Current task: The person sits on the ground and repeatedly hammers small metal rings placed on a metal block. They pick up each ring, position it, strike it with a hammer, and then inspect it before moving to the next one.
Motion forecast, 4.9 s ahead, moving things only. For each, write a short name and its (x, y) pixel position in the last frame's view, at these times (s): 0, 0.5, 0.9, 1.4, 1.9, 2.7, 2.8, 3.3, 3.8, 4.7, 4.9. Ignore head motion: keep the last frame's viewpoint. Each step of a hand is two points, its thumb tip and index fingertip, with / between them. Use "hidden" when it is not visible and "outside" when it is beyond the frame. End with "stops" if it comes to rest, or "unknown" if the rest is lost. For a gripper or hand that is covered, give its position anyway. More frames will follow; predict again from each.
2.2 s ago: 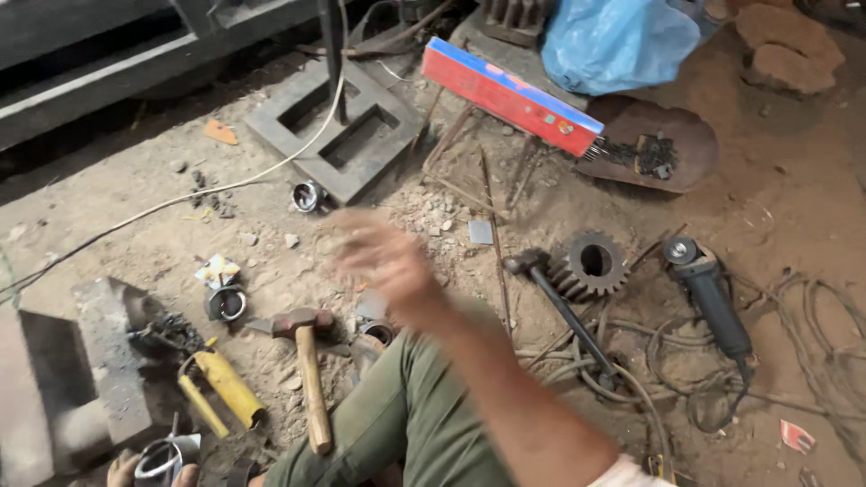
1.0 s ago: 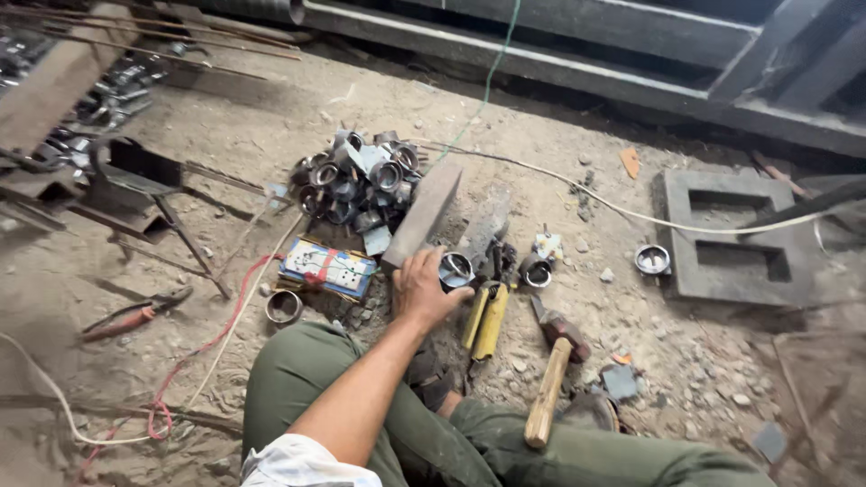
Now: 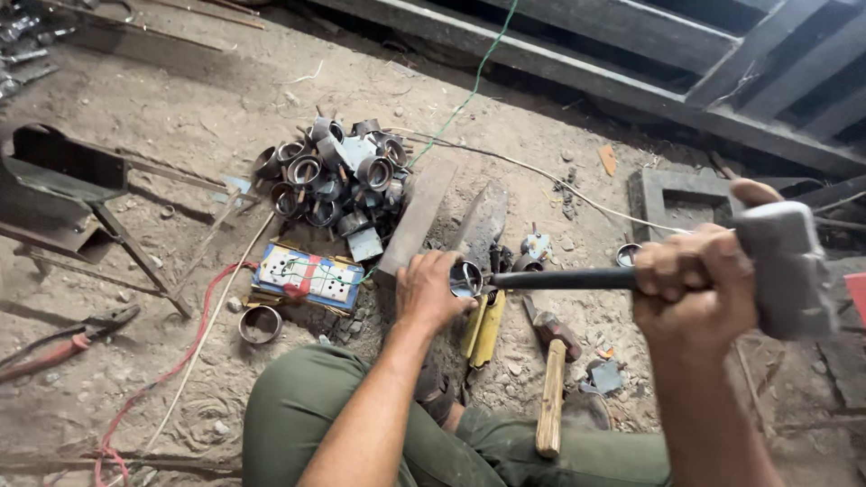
metal ring with welded plate: (465, 280) (461, 277) (464, 279) (468, 274) (465, 278) (471, 282) (470, 280) (483, 258) (487, 261) (470, 279) (471, 279)
sledgehammer with black metal handle: (690, 276) (540, 231) (501, 229) (575, 212) (556, 244) (637, 342) (626, 348) (620, 358) (625, 382) stops
flat steel bar: (530, 310) (530, 310) (530, 310) (530, 310) (530, 310) (530, 310) (530, 310) (530, 310) (534, 307) (598, 270) (583, 258)
left hand: (476, 309)/(461, 253) (479, 302)/(464, 257) (479, 300)/(465, 259) (480, 299)/(467, 256) (481, 303)/(465, 259) (476, 307)/(468, 260) (476, 306)/(468, 259) (485, 271)/(482, 253) (493, 281)/(487, 244) (472, 305)/(469, 255) (474, 306)/(472, 253)
right hand: (721, 242)/(708, 286) (537, 204)/(543, 196) (477, 215)/(479, 164) (565, 201)/(563, 144) (550, 226)/(561, 193) (614, 343)/(642, 317) (610, 351)/(633, 330) (601, 349)/(618, 329) (527, 315)/(538, 307) (659, 254)/(651, 247) (648, 240)/(642, 236)

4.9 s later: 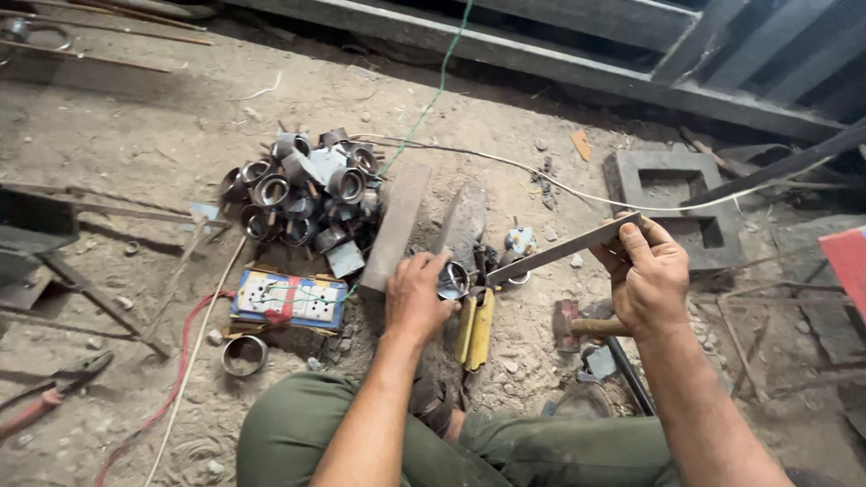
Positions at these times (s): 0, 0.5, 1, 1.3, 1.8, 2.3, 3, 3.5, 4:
metal ring with welded plate: (452, 280) (453, 281) (461, 278) (472, 281) (461, 287) (449, 292) (431, 289) (427, 280) (424, 278)
flat steel bar: (563, 249) (488, 249) (477, 251) (484, 257) (478, 262) (458, 252) (433, 235) stops
left hand: (457, 308)/(449, 254) (461, 306)/(451, 254) (478, 291)/(472, 235) (477, 266)/(484, 252) (477, 270)/(479, 256) (457, 267)/(461, 256) (437, 253)/(433, 237) stops
right hand: (627, 223)/(620, 219) (522, 233)/(515, 224) (503, 232)/(492, 228) (507, 244)/(498, 235) (617, 334)/(623, 311) (625, 331)/(630, 334) (624, 327)/(626, 330) (618, 328)/(621, 330) (613, 329)/(617, 332)

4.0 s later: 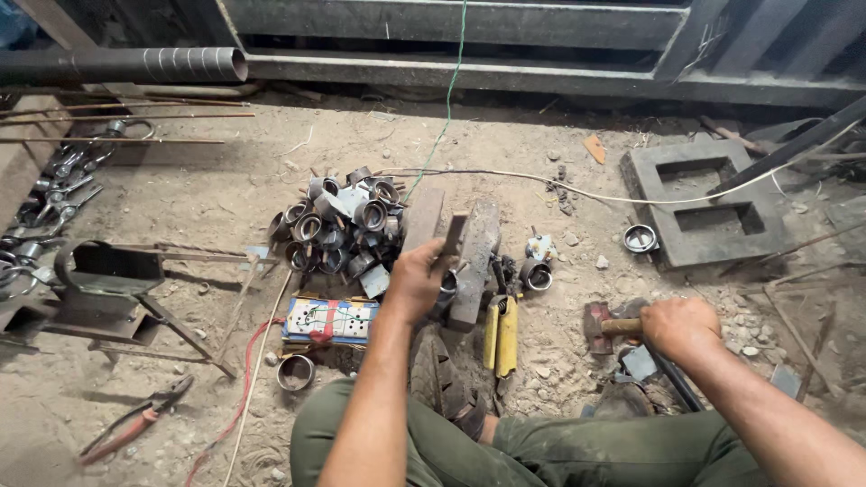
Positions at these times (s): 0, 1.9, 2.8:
metal ring with welded plate: (447, 283) hidden (420, 271)
red-headed hammer with wooden handle: (626, 326) (640, 340) (656, 339)
flat steel bar: (451, 241) hidden (399, 227)
left hand: (451, 259)/(454, 245) (429, 246)/(431, 234) (409, 246)/(412, 237)
right hand: (651, 324)/(658, 327) (652, 351)/(645, 339) (660, 356)/(658, 325)

